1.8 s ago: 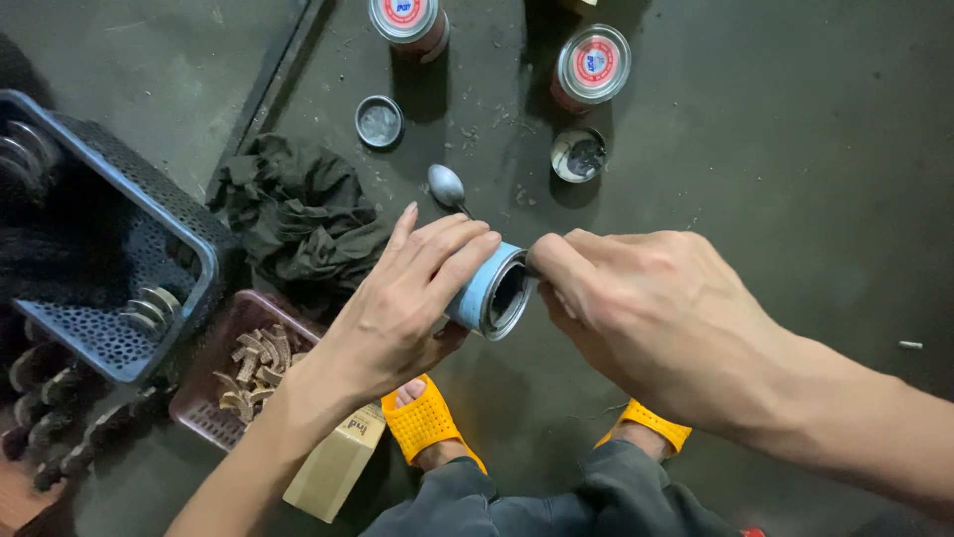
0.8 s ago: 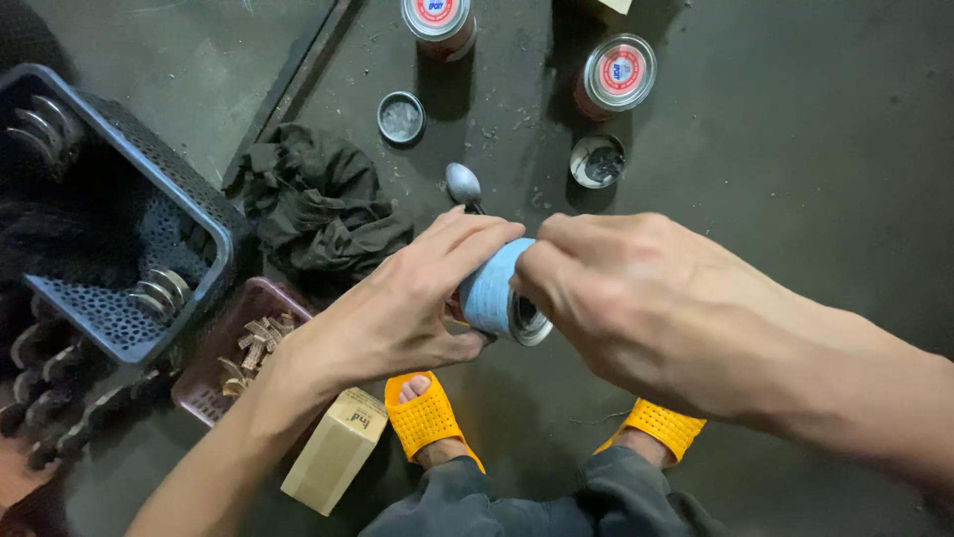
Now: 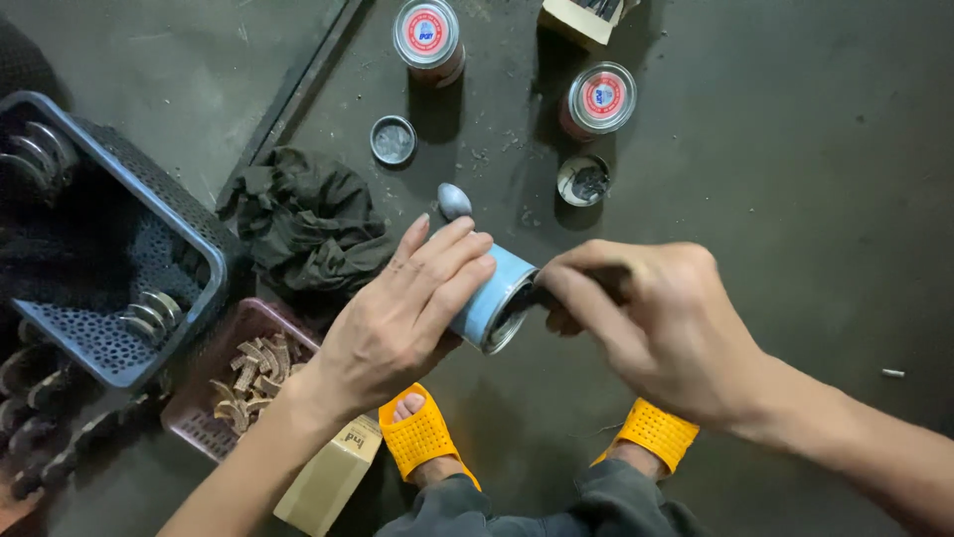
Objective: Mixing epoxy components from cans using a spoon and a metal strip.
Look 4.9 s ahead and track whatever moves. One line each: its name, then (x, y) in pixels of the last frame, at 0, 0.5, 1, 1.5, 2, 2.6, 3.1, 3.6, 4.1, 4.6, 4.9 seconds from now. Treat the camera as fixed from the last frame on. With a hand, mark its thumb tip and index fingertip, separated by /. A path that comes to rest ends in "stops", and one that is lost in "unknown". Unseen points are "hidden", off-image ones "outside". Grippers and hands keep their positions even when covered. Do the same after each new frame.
light blue epoxy can: (483, 291) (487, 290) (486, 283) (482, 279) (478, 281) (471, 285) (463, 292) (465, 291) (467, 285) (462, 268) (456, 264)
flat metal strip: (549, 286) (580, 299) (559, 308) (554, 307) (551, 323) (605, 362) (570, 332) (554, 348) (562, 328) (581, 315) (577, 327)
left hand: (464, 305)/(487, 255) (472, 305)/(483, 263) (470, 293)/(481, 261) (464, 295)/(474, 259) (464, 293)/(470, 272) (471, 292)/(476, 279) (461, 289)/(451, 299) (467, 288)/(457, 287) (468, 275)/(459, 281) (473, 262)/(459, 262) (470, 269)/(449, 233)
right hand: (561, 289)/(552, 284) (570, 301)/(558, 293) (586, 328)/(579, 320) (566, 321)/(566, 308) (559, 323)/(540, 318) (627, 382)/(622, 363) (591, 317)/(561, 324) (567, 348)/(554, 337) (576, 323)/(549, 314) (612, 313)/(577, 299) (595, 345)/(585, 325)

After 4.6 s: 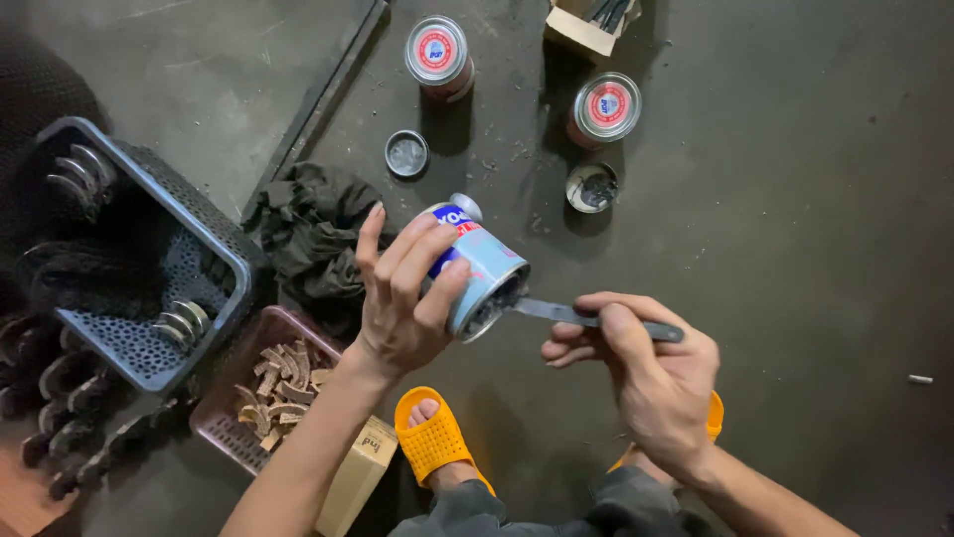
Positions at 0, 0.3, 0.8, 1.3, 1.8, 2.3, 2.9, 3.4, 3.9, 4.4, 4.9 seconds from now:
light blue epoxy can: (471, 272) (465, 268) (460, 273) (463, 277) (459, 284) (461, 271) (473, 275) (483, 276) (473, 293) (481, 312) (478, 346)
flat metal strip: (587, 318) (580, 328) (577, 320) (574, 323) (540, 329) (556, 319) (562, 287) (563, 313) (638, 316) (656, 297) (648, 329)
left hand: (483, 267)/(466, 265) (481, 273)/(457, 238) (458, 259)/(456, 249) (464, 278)/(444, 277) (453, 271)/(457, 281) (461, 258)/(467, 257) (465, 263)/(471, 269) (485, 279)/(461, 255) (508, 336)/(462, 251) (488, 362)/(477, 275) (471, 399)/(494, 319)
right hand: (617, 315)/(583, 302) (598, 346)/(587, 325) (591, 320)/(564, 310) (598, 318)/(566, 309) (556, 375)/(551, 346) (574, 349)/(565, 331) (567, 288)/(557, 286) (602, 296)/(571, 295) (701, 297)/(658, 300) (716, 282)/(676, 285) (681, 329)/(658, 322)

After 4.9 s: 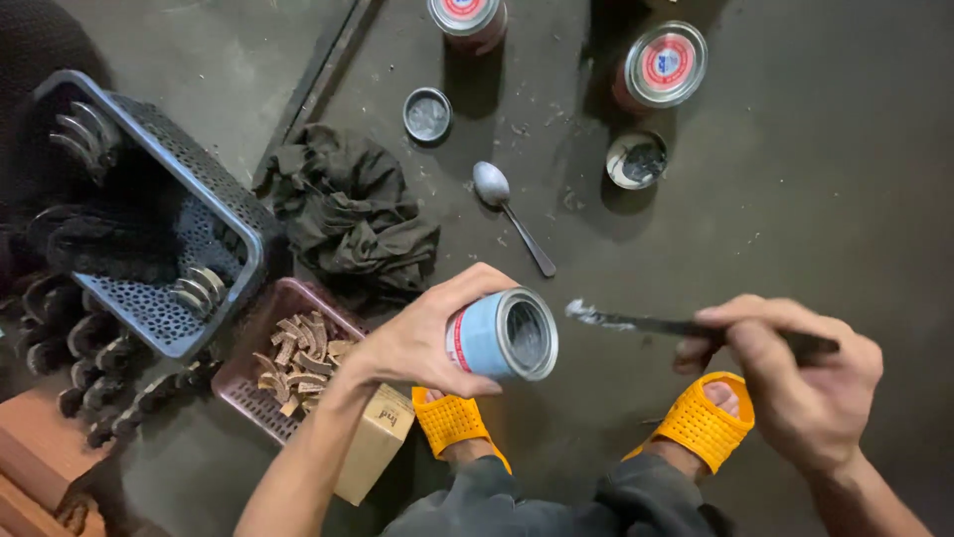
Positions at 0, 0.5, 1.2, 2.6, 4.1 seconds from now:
light blue epoxy can: (501, 334) (502, 354) (500, 374) (502, 377) (471, 362)
flat metal strip: (698, 330) (632, 364) (623, 378) (587, 363) (562, 360)
left hand: (491, 391)/(520, 305) (485, 404)/(530, 329) (479, 420)/(528, 354) (461, 413)/(536, 354) (447, 350)/(486, 349)
right hand: (737, 334)/(711, 324) (658, 394)/(646, 371) (632, 393)/(620, 380) (600, 334)/(581, 356) (589, 380)/(578, 369)

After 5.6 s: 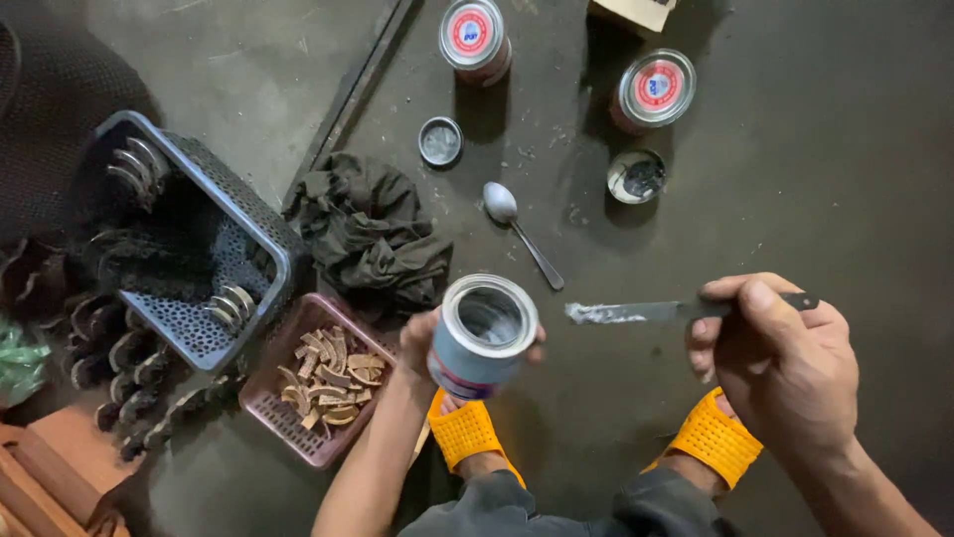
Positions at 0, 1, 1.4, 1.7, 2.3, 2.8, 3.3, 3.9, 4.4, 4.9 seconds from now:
light blue epoxy can: (481, 334) (486, 281) (497, 287) (500, 276) (510, 176) (545, 145) stops
flat metal strip: (689, 309) (721, 356) (621, 359) (606, 317) (733, 215) (654, 191) (684, 154) (653, 177) (660, 193) (658, 194)
left hand: (447, 347)/(484, 314) (503, 281)/(470, 258) (509, 290)/(508, 297) (519, 277)/(516, 283) (540, 210)/(480, 142) (573, 201)/(538, 134) (587, 262)/(586, 236) (545, 286)/(543, 269) (526, 298)/(524, 284) (528, 297)/(526, 284)
right hand: (758, 287)/(715, 291) (777, 366)/(739, 346) (633, 383)/(622, 361) (627, 312)/(600, 304) (767, 236)/(754, 214) (664, 229)/(659, 195) (682, 156)/(675, 147) (673, 208)/(656, 198) (677, 232)/(657, 220) (668, 242)/(669, 218)

